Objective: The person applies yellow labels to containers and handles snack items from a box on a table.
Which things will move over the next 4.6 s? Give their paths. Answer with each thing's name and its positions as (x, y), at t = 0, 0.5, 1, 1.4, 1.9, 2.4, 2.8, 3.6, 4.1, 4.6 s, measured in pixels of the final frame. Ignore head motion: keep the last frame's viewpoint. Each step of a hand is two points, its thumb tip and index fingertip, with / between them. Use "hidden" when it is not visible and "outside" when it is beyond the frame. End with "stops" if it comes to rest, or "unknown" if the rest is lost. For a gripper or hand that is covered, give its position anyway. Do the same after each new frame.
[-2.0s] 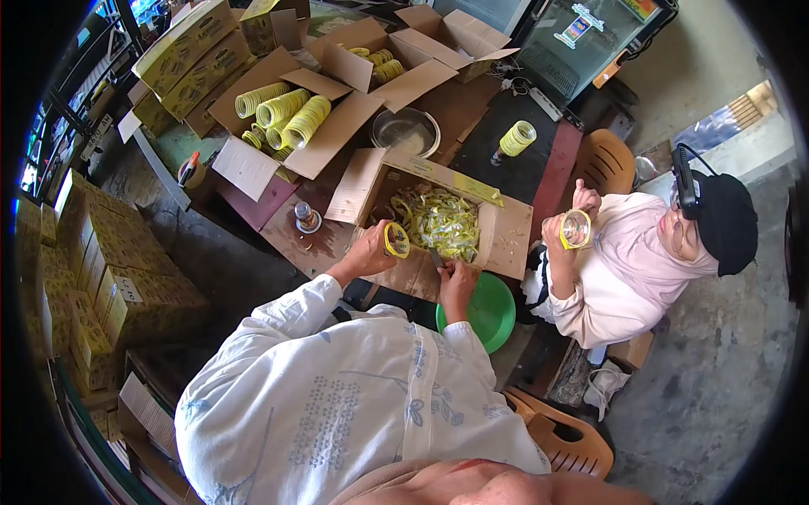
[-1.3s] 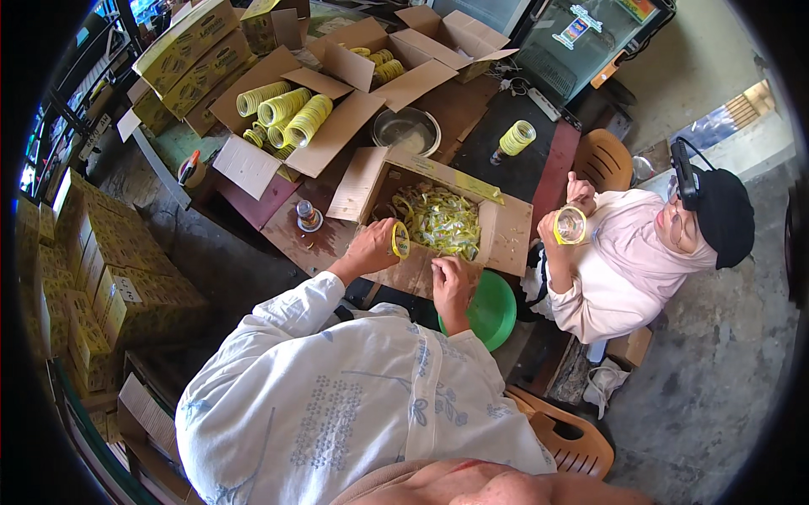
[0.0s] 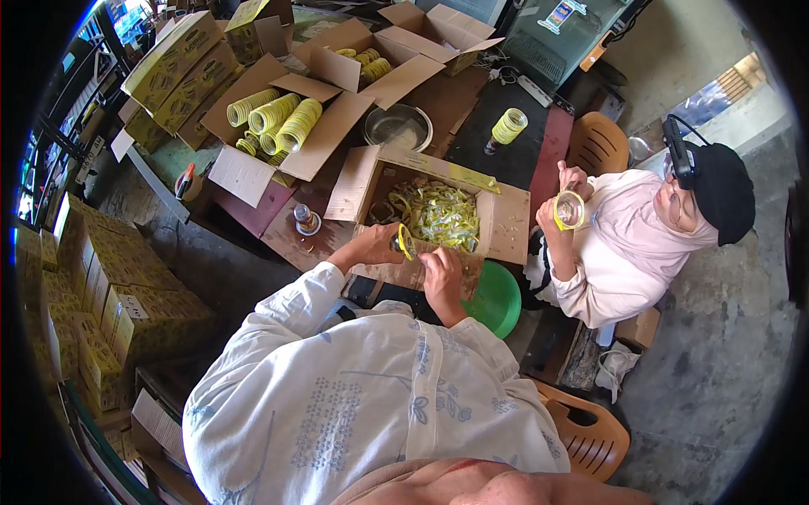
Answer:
clear plastic cup with yellow rim: (402, 242) (407, 237) (405, 232) (410, 236) (409, 235) (398, 224) (404, 238) (388, 227) (389, 231) (398, 220)
small metal knife blade: (420, 251) (422, 240) (425, 246) (427, 245) (426, 244) (427, 243) (424, 238) (430, 245) (431, 250) (440, 236)
left hand: (400, 259)/(399, 236) (408, 255)/(411, 230) (410, 249)/(407, 222) (413, 253)/(414, 230) (407, 249)/(413, 239) (403, 242)/(399, 214) (402, 257)/(409, 223) (399, 256)/(395, 208) (400, 250)/(385, 207) (397, 241)/(395, 227)
right hand: (426, 262)/(423, 258) (432, 251)/(431, 246) (436, 259)/(433, 253) (438, 255)/(434, 248) (436, 255)/(434, 248) (433, 251)/(439, 247) (426, 241)/(429, 233) (441, 255)/(450, 248) (436, 265)/(445, 261) (447, 256)/(450, 250)

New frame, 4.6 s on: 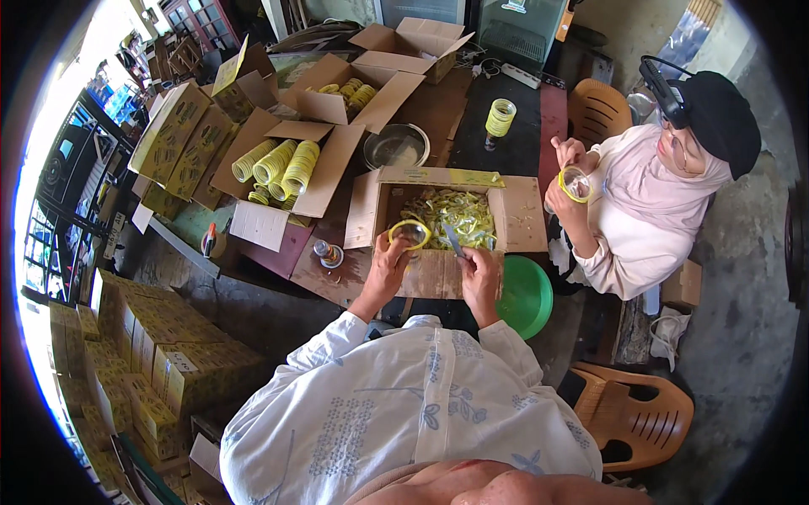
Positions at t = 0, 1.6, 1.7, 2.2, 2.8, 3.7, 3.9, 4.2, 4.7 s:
clear plastic cup with yellow rim: (408, 236) (423, 247) (429, 249) (414, 242) (423, 246) (423, 241) (421, 239) (429, 260) (432, 272)
small metal knife blade: (454, 242) hidden (447, 254) (445, 257) (447, 259) (451, 258) (449, 257) (450, 264) (451, 270)
left hand: (411, 256)/(406, 243) (435, 258)/(431, 257) (438, 264)/(436, 261) (427, 255)/(423, 250) (434, 255)/(432, 251) (432, 260)/(433, 253) (429, 255)/(432, 245) (434, 256)/(432, 246) (439, 265)/(442, 259)
right hand: (464, 260)/(466, 254) (452, 268)/(452, 261) (450, 261)/(451, 256) (451, 267)/(449, 258) (450, 268)/(450, 258) (452, 262)/(455, 259) (454, 271)/(460, 264) (461, 256)/(461, 244) (458, 263)/(455, 256)

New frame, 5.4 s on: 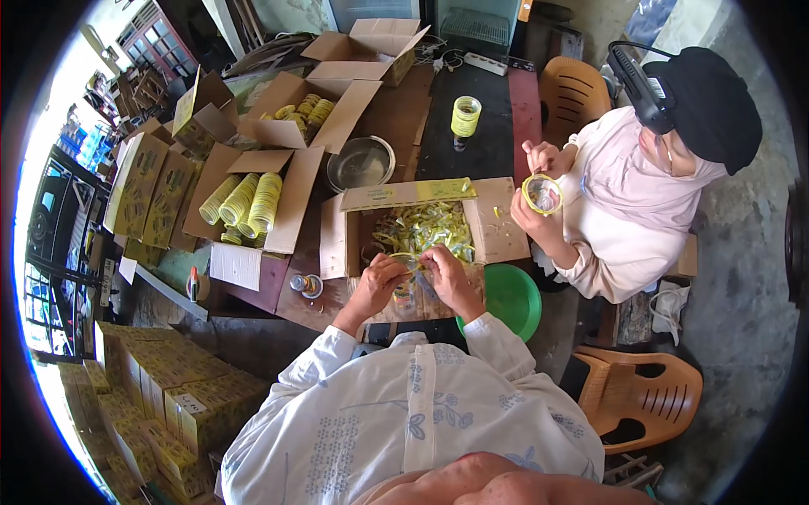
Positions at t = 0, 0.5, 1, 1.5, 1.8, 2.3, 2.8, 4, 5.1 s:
clear plastic cup with yellow rim: (403, 278) (404, 276) (389, 277) (375, 291) (376, 302) (381, 316) (398, 310) (391, 299) (403, 303)
left hand: (405, 280)/(407, 273) (402, 295)/(407, 286) (389, 296)/(392, 287) (377, 308)/(377, 301) (378, 313)/(375, 306) (381, 327)/(379, 320) (399, 322)/(399, 315) (391, 310)/(388, 304) (401, 313)/(400, 307)
right hand: (429, 261)/(425, 256) (459, 253)/(460, 245) (447, 272)/(447, 261) (442, 253)/(441, 249) (464, 252)/(464, 237) (504, 307)/(509, 297) (491, 296)/(493, 288) (473, 260)/(474, 260) (496, 312)/(498, 305)

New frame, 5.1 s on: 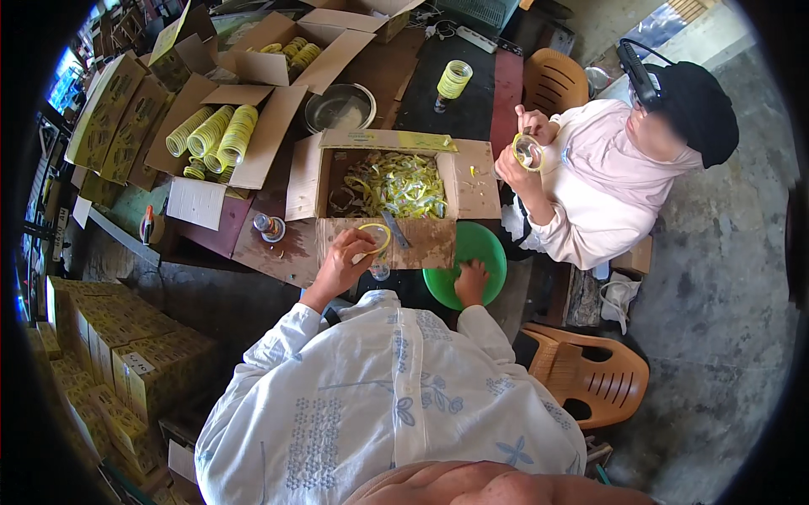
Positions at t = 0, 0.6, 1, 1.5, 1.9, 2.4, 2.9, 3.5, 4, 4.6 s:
clear plastic cup with yellow rim: (375, 246) (373, 234) (365, 254) (360, 237) (363, 228) (370, 230) (371, 229) (382, 229) (369, 216) (381, 218)
small metal knife blade: (396, 230) (396, 230) (391, 222) (397, 215) hidden hidden hidden (399, 211) (393, 221) (392, 220)
left hand: (373, 257)/(372, 251) (367, 250)/(372, 244) (356, 245)/(351, 237) (360, 238)/(362, 227) (367, 234)/(367, 225) (371, 231)/(373, 224) (373, 234)/(376, 225) (382, 242)/(386, 234) (367, 231)/(372, 223) (380, 239)/(386, 226)
right hand: (458, 272)/(460, 265) (451, 246)/(454, 236) (391, 230)/(401, 216) (404, 226)/(404, 219) (393, 239)/(393, 231) (390, 236)/(390, 227) (408, 227)/(409, 221) (406, 223)/(406, 215) (400, 228)/(405, 225) (404, 219)/(402, 218)

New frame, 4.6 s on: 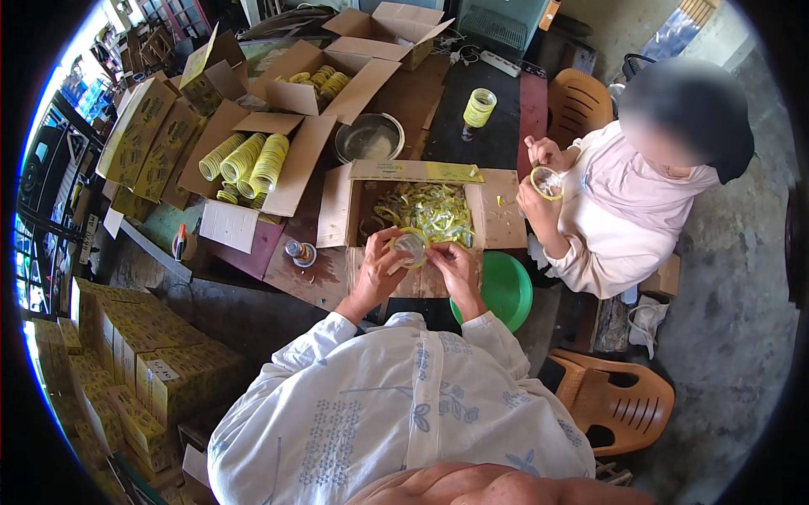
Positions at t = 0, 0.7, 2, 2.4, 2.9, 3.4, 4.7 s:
clear plastic cup with yellow rim: (408, 250) (405, 261) (408, 254) (408, 231) (413, 243) (420, 264) (393, 252)
small metal knife blade: (418, 251) (434, 263) stops
left hand: (406, 270)/(412, 257) (408, 284)/(409, 258) (416, 273)/(409, 242) (423, 253)/(412, 221) (424, 260)/(417, 236) (424, 280)/(411, 243) (379, 232)/(399, 242)
right hand: (431, 250)/(428, 249) (440, 255)/(442, 250) (442, 250)/(441, 243) (491, 264)/(492, 256) (485, 303)/(488, 296) (452, 267)/(452, 263) (486, 305)/(488, 297)

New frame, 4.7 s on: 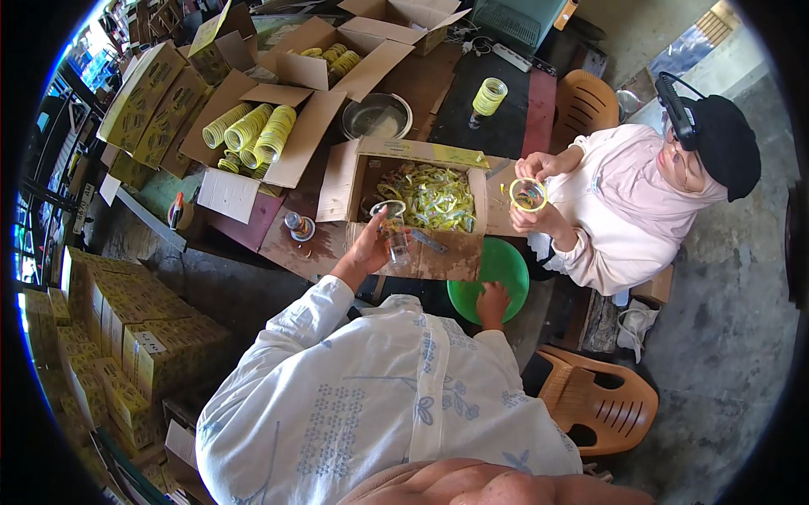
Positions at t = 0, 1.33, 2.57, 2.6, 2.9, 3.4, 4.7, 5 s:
clear plastic cup with yellow rim: (394, 230) (292, 223) (304, 220) (305, 220) hidden hidden hidden (295, 217)
clear plastic cup with yellow rim: hidden hidden hidden hidden hidden (494, 89) (360, 113) (372, 148)
left hand: (382, 208)/(401, 221) (287, 228)/(278, 220) (314, 197)/(309, 200) (316, 197)/(312, 200) (381, 161)/(378, 158) (486, 105)/(486, 97) (364, 111)/(357, 105) (402, 202)/(395, 182)
right hand: (482, 292)/(484, 284) (475, 292)/(477, 289) (476, 298)/(480, 291) (477, 298)/(482, 291) (477, 291)/(483, 288) (490, 296)/(495, 288) (502, 298)/(504, 289) (499, 291)/(503, 280)

